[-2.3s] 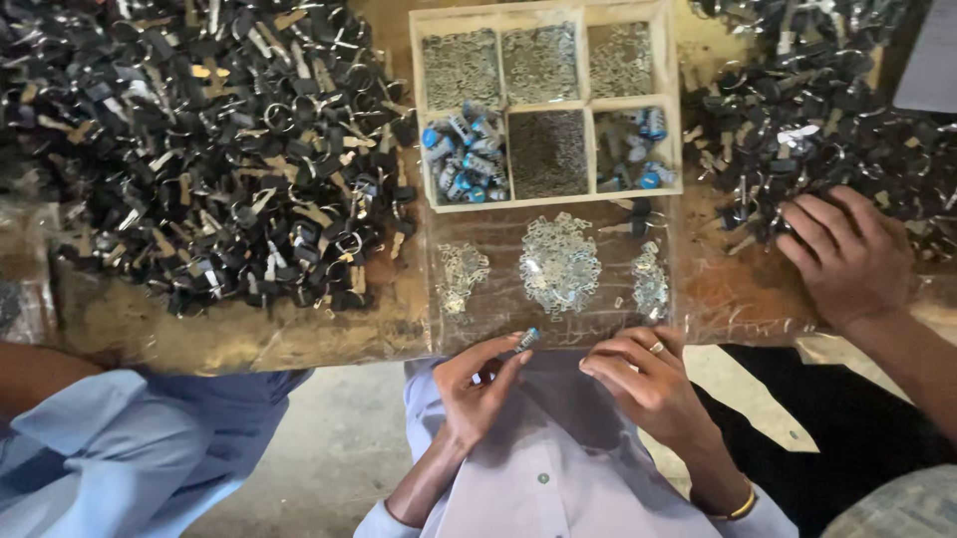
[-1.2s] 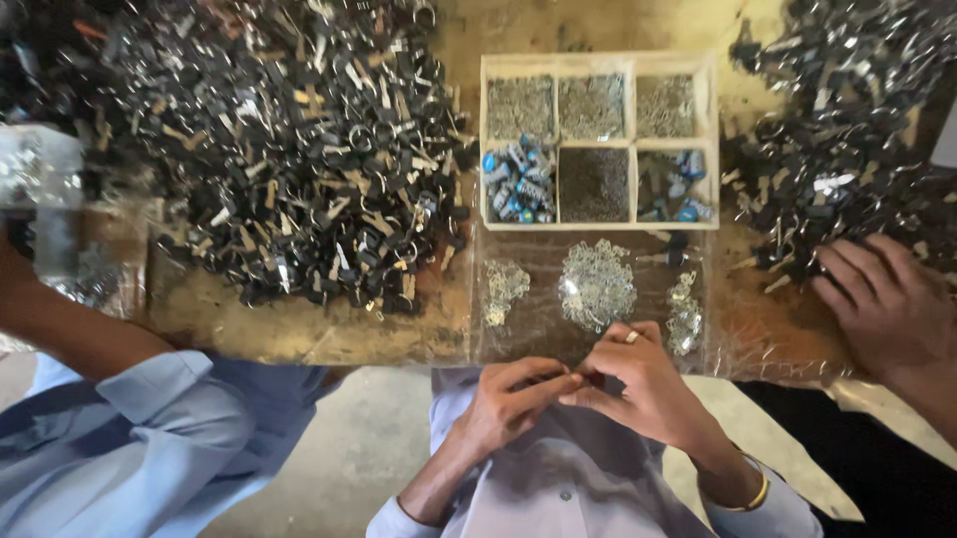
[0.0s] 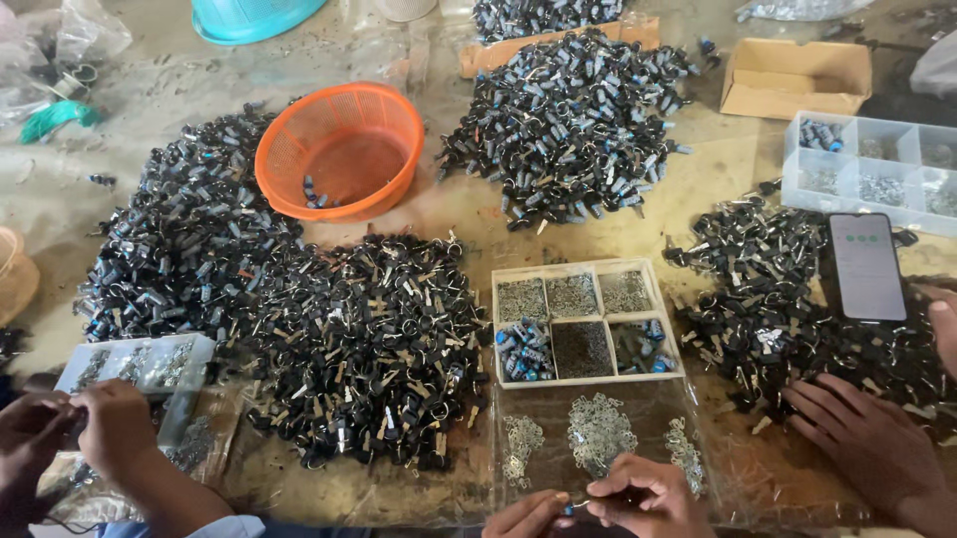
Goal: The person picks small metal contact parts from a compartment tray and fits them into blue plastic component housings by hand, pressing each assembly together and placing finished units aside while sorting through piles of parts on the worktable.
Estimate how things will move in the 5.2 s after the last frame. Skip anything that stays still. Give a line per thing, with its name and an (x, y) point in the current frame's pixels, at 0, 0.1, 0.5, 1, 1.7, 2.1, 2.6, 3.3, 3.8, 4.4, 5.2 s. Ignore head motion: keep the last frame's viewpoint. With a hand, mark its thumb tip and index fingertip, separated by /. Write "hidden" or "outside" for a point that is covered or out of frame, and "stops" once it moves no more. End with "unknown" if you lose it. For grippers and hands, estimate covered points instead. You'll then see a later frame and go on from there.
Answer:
blue-capped lock cylinder: (570, 508) hidden hidden hidden hidden (496, 330) hidden hidden (562, 347) (563, 342) (561, 339)
black-headed key: hidden hidden hidden hidden (757, 384) (672, 392) hidden hidden hidden hidden (528, 358)
left hand: (565, 513)/(570, 490) (568, 515)/(572, 495) (547, 518)/(545, 495) (564, 482)/(559, 474) (512, 318)/(512, 302) (512, 316)/(512, 305) (536, 339)/(539, 320) (575, 390)/(576, 358) (557, 359)/(557, 340) (556, 357)/(555, 338) (558, 352)/(554, 331)
right hand: (603, 511)/(598, 494) (587, 515)/(586, 502) (819, 446)/(823, 422) (733, 374)/(736, 346) (731, 381)/(739, 353) (661, 400)/(670, 385) (657, 381)/(664, 372) (587, 388)/(589, 372) (576, 348)/(583, 340) (582, 342)/(580, 332) (581, 332)/(575, 315)

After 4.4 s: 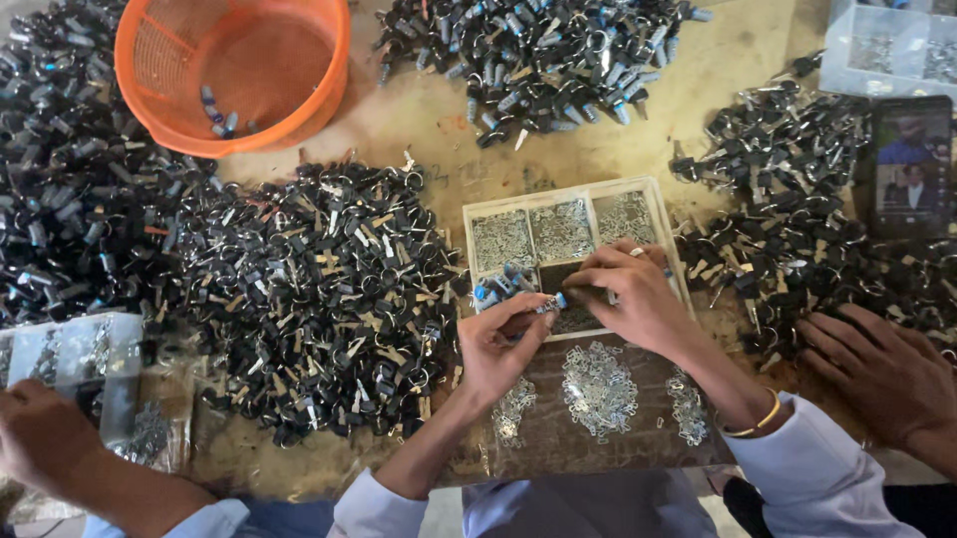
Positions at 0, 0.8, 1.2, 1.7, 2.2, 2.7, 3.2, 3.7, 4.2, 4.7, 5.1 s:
right hand: (574, 300)/(571, 289) (573, 291)/(565, 273) (572, 307)/(564, 297) (567, 304)/(558, 296) (566, 307)/(559, 297) (564, 309)/(560, 300) (562, 312)/(554, 306) (561, 314)/(548, 304) (557, 316)/(551, 307) (561, 316)/(551, 310) (565, 318)/(557, 310)

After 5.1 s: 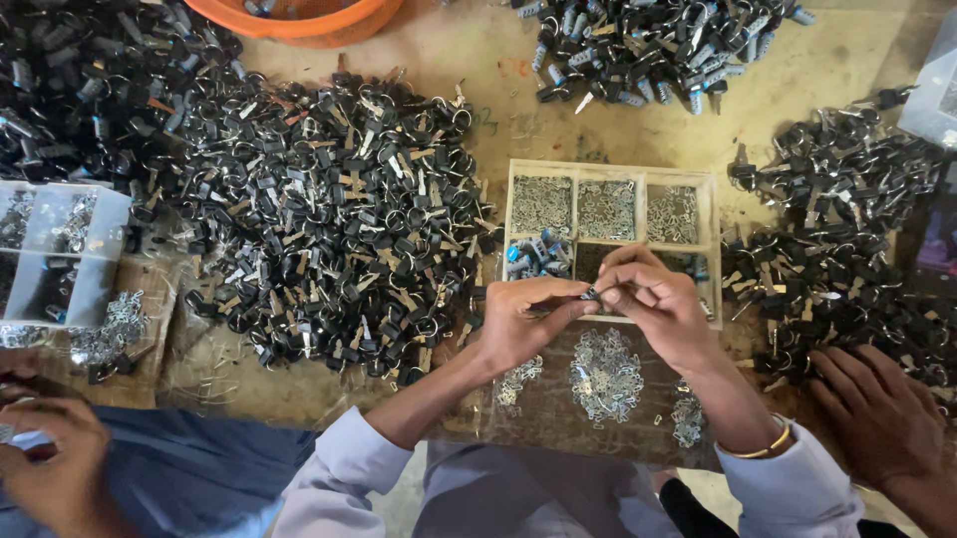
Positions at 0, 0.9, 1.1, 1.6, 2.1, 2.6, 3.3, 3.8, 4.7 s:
right hand: (604, 298)/(599, 288) (600, 295)/(592, 297) (598, 301)/(589, 296) (607, 288)/(612, 275) (593, 291)/(587, 283) (601, 295)/(595, 283) (610, 292)/(613, 278) (613, 280)/(622, 269) (607, 303)/(600, 292)

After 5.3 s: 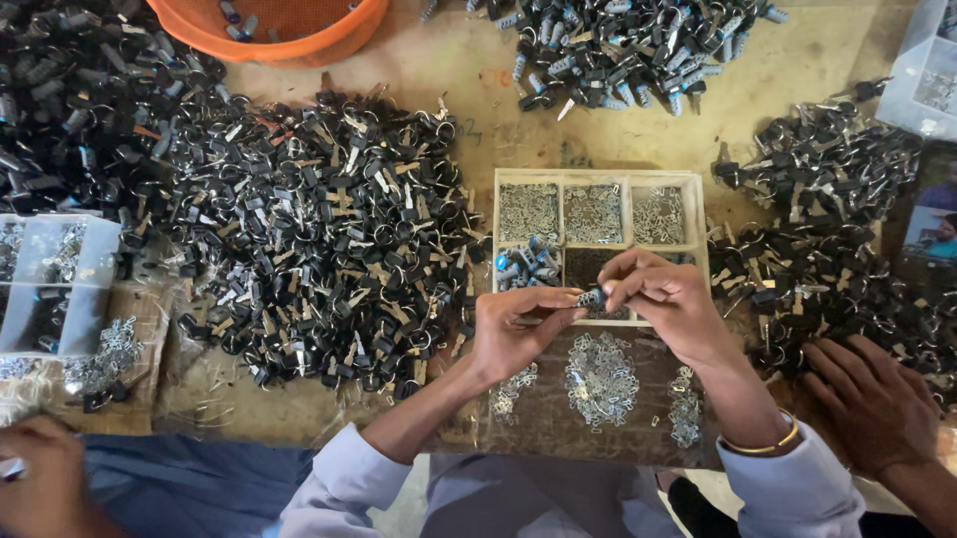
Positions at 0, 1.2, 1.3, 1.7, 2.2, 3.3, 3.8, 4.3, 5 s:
blue-capped lock cylinder: (591, 297) (586, 298) (588, 298) (584, 298) (586, 298) (580, 362) (560, 456) stops
black-headed key: (540, 314) (535, 315) (536, 314) (536, 315) (539, 315) hidden (520, 481) stops
left hand: (572, 313)/(573, 300) (571, 312)/(570, 299) (571, 313)/(570, 300) (571, 313)/(570, 300) (573, 312)/(573, 295) (564, 381)/(562, 361) (553, 471)/(548, 450) stops
right hand: (615, 304)/(607, 302) (607, 289)/(607, 277) (603, 296)/(602, 284) (603, 302)/(597, 288) (608, 307)/(595, 287) (669, 401)/(678, 384) (622, 486)/(626, 482) (580, 463)/(585, 440) (603, 476)/(605, 467)

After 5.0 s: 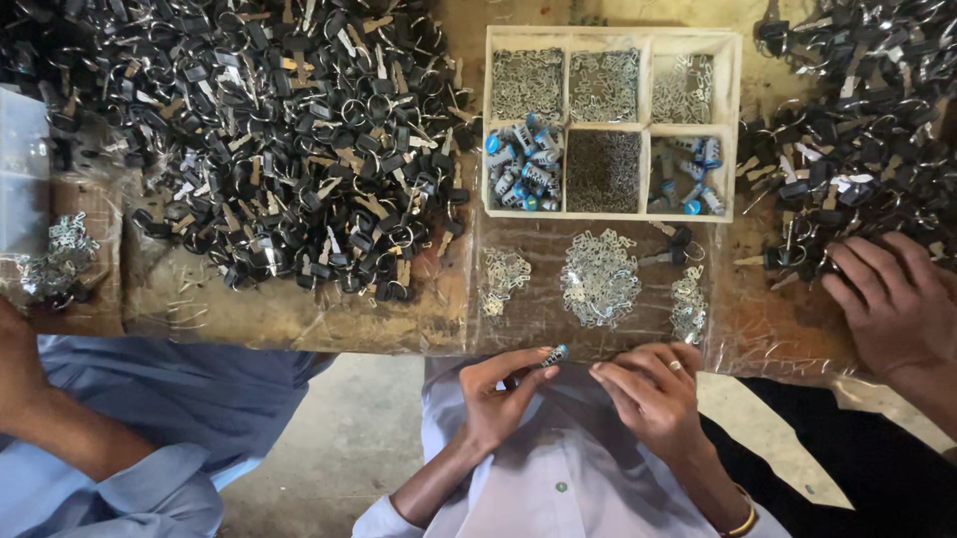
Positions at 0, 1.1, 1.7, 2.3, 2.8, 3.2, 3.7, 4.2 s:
right hand: (594, 374)/(597, 365) (585, 369)/(596, 349) (583, 366)/(588, 358) (577, 376)/(579, 363) (639, 374)/(661, 338) (635, 386)/(635, 377) (568, 357)/(571, 348) (559, 363)/(570, 352)

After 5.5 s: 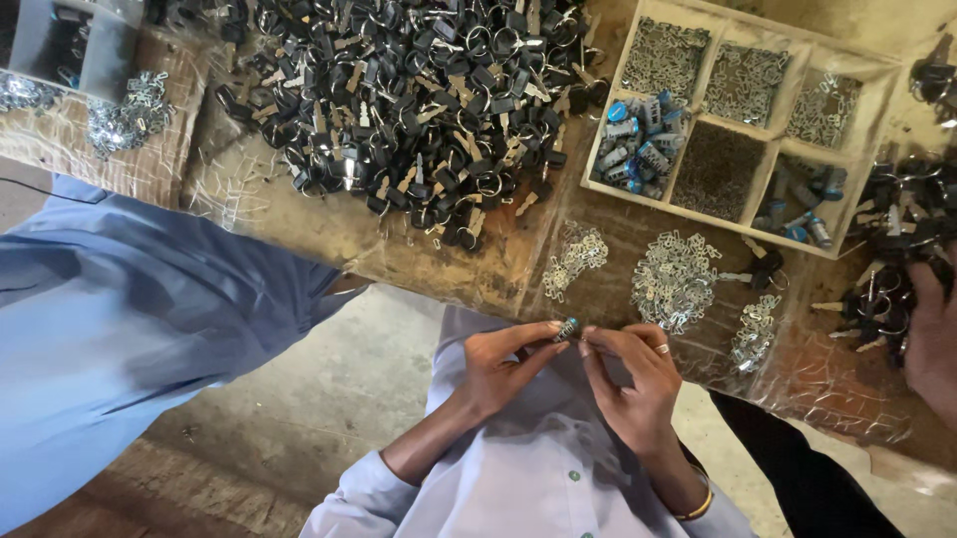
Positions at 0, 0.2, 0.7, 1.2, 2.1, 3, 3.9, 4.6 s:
blue-capped lock cylinder: (567, 329) (568, 329) (572, 332) (541, 326) (585, 331) (626, 357) hidden hidden
left hand: (558, 349)/(553, 325) (557, 348)/(555, 323) (556, 352)/(561, 336) (532, 342)/(528, 321) (562, 349)/(567, 334) unknown
right hand: (586, 346)/(590, 333) (581, 347)/(576, 334) (576, 359)/(589, 332) (581, 354)/(582, 346) (590, 348)/(603, 327) (837, 279)/(859, 224) (918, 202)/(935, 142) outside

